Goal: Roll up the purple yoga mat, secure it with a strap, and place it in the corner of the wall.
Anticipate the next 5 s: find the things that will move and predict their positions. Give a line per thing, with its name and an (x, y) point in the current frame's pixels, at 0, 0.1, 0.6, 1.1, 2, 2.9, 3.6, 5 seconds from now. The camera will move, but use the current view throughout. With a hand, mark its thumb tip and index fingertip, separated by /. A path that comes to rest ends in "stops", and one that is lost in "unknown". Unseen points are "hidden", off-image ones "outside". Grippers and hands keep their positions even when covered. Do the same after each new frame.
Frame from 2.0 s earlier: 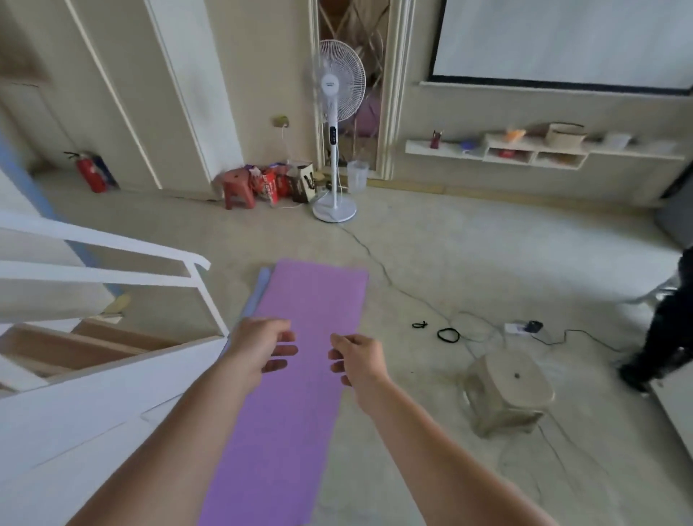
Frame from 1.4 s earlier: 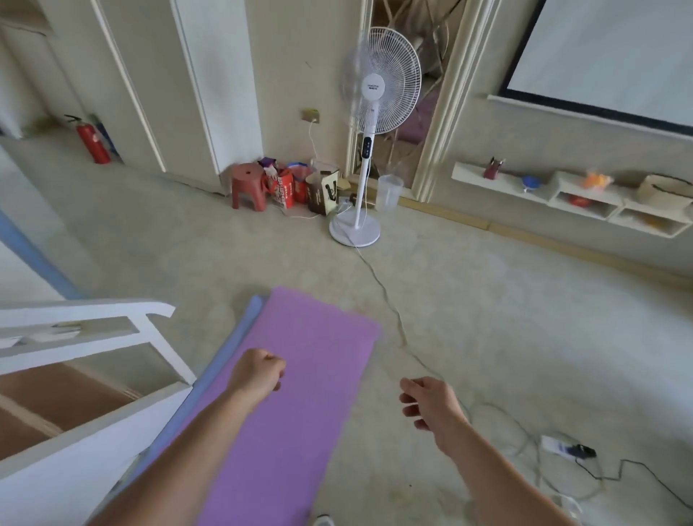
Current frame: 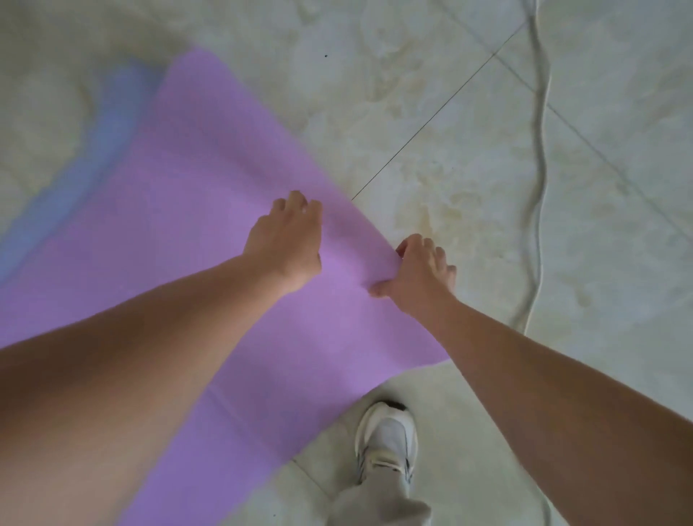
purple yoga mat: (206, 249) (191, 246) hidden hidden hidden hidden hidden hidden
left hand: (306, 246)/(312, 209) (294, 256)/(318, 188) unknown

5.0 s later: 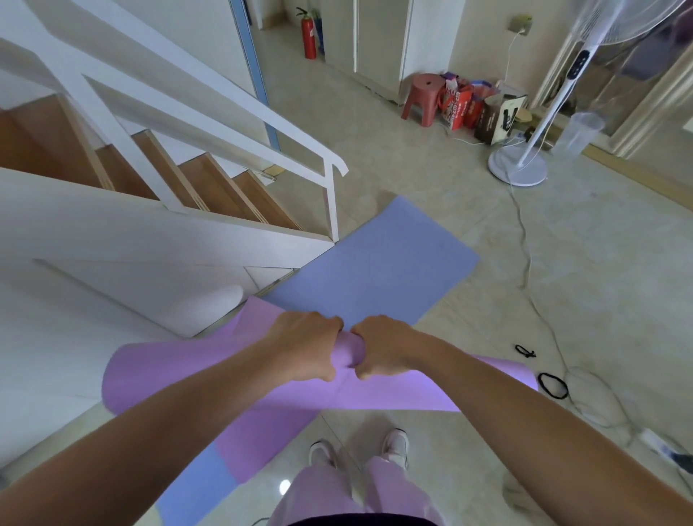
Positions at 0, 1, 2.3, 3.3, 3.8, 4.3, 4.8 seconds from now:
purple yoga mat: (338, 380) (322, 367) (318, 332) (281, 155) (274, 304) (323, 342) (377, 344)
left hand: (330, 360)/(331, 331) (337, 356)/(331, 335) (306, 325)/(306, 274) (284, 95)/(235, 48) (290, 261)/(300, 264) (342, 379)/(336, 329) (430, 390)/(357, 313)
right hand: (362, 375)/(362, 359) (353, 356)/(348, 304) (338, 313)/(337, 280) (318, 33)/(310, 91) (267, 194)/(295, 194) (297, 284)/(333, 274) (343, 290)/(393, 273)

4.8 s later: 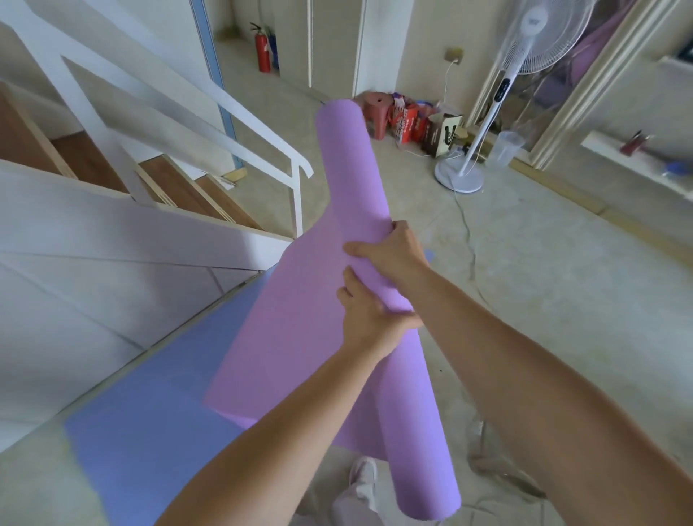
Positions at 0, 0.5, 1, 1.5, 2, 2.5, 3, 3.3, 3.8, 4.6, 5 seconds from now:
purple yoga mat: (374, 291) (421, 291) (423, 293) (425, 281) (425, 292) (412, 279) (394, 270) (398, 272) (406, 273) (401, 271) (373, 260)
left hand: (422, 319)/(354, 267) (473, 315)/(401, 266) (445, 303)/(415, 269) (445, 297)/(424, 262) (482, 292)/(409, 276) (417, 298)/(408, 276) (404, 306)/(391, 270) (402, 290)/(393, 267) (416, 281)/(414, 277) (406, 295)/(403, 267) (407, 304)/(359, 250)
right hand: (344, 245)/(382, 234) (388, 250)/(423, 238) (395, 256)/(418, 238) (401, 246)/(397, 251) (384, 255)/(422, 235) (396, 225)/(409, 232) (396, 209)/(398, 230) (391, 220)/(405, 229) (387, 226)/(387, 234) (393, 217)/(388, 233) (369, 207)/(385, 217)

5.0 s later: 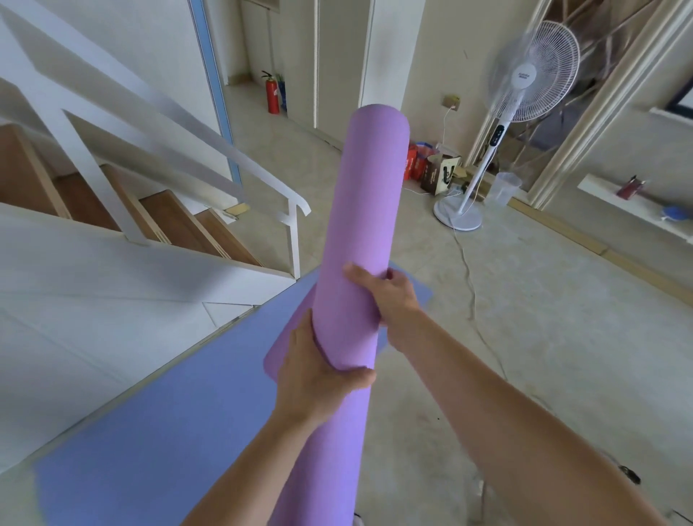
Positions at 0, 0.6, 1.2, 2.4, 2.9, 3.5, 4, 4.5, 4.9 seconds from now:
purple yoga mat: (346, 320) (331, 311) (325, 280) (324, 267) (326, 245) (343, 241) (356, 243) (325, 229) (311, 273)
left hand: (378, 372)/(332, 309) (371, 357)/(302, 304) (367, 361)/(299, 295) (323, 322)/(316, 270) (336, 308)/(291, 227) (358, 308)/(303, 227) (346, 325)/(331, 242) (338, 305)/(281, 228) (285, 268)/(284, 231)
right hand: (342, 266)/(364, 271) (315, 262)/(357, 262) (301, 267)/(353, 253) (340, 235)/(336, 232) (353, 222)/(354, 213) (343, 214)/(367, 208) (390, 210)/(365, 207) (327, 222)/(355, 205) (298, 284)/(332, 232)

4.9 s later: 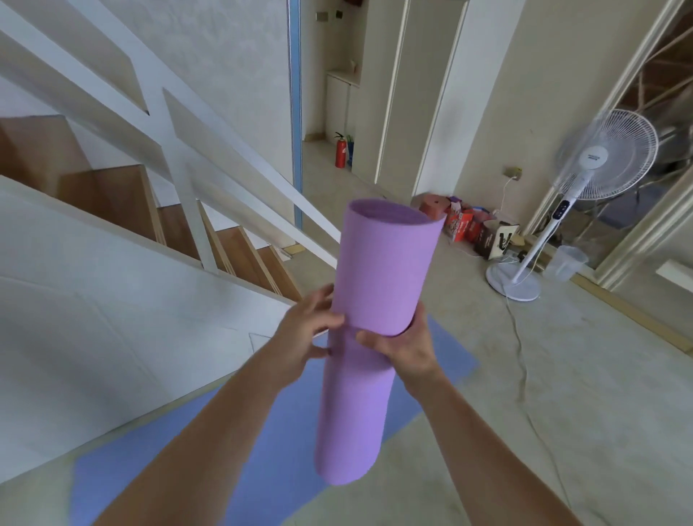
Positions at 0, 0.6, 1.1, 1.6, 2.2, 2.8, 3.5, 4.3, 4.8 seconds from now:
purple yoga mat: (368, 331) (433, 443) outside outside outside (469, 468) (477, 408) (488, 416) (514, 347)
black elastic loop strap: (557, 522) (557, 522) (557, 522) (557, 522) (557, 522) (557, 522) (557, 522) (559, 497) (545, 349)
left hand: (347, 323)/(349, 288) (415, 428)/(413, 415) (451, 516)/(442, 499) outside/(445, 495) (472, 496)/(456, 497) (460, 486)/(490, 436) (526, 462)/(525, 432) (531, 461)/(535, 434) (523, 357)/(512, 330)
right hand: (356, 340)/(391, 293) (456, 465)/(438, 451) (479, 507)/(466, 524) (490, 503)/(473, 522) (468, 508)/(479, 507) (503, 482)/(491, 452) (556, 512)/(555, 508) (549, 498)/(546, 492) (540, 355)/(544, 349)

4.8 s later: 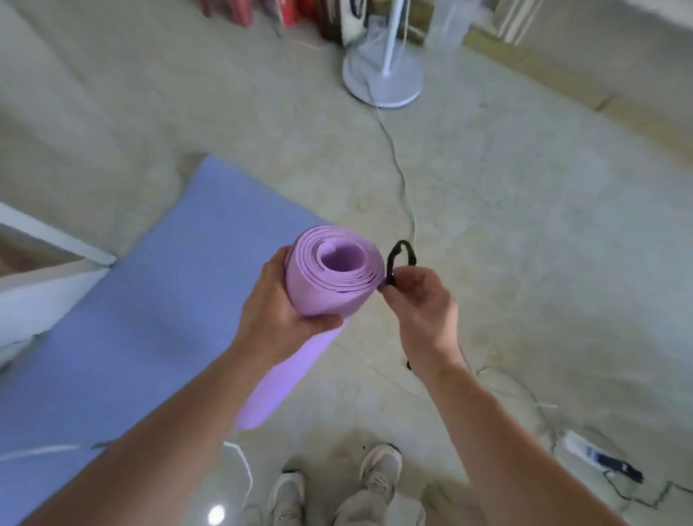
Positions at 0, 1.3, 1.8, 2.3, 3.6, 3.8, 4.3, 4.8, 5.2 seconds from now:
purple yoga mat: (316, 304) outside outside outside outside outside outside outside outside
black elastic loop strap: (401, 261) outside outside outside outside outside outside outside outside
left hand: (340, 325)/(312, 252) outside outside outside outside outside outside outside outside
right hand: (386, 291)/(391, 278) outside outside outside outside outside outside outside outside

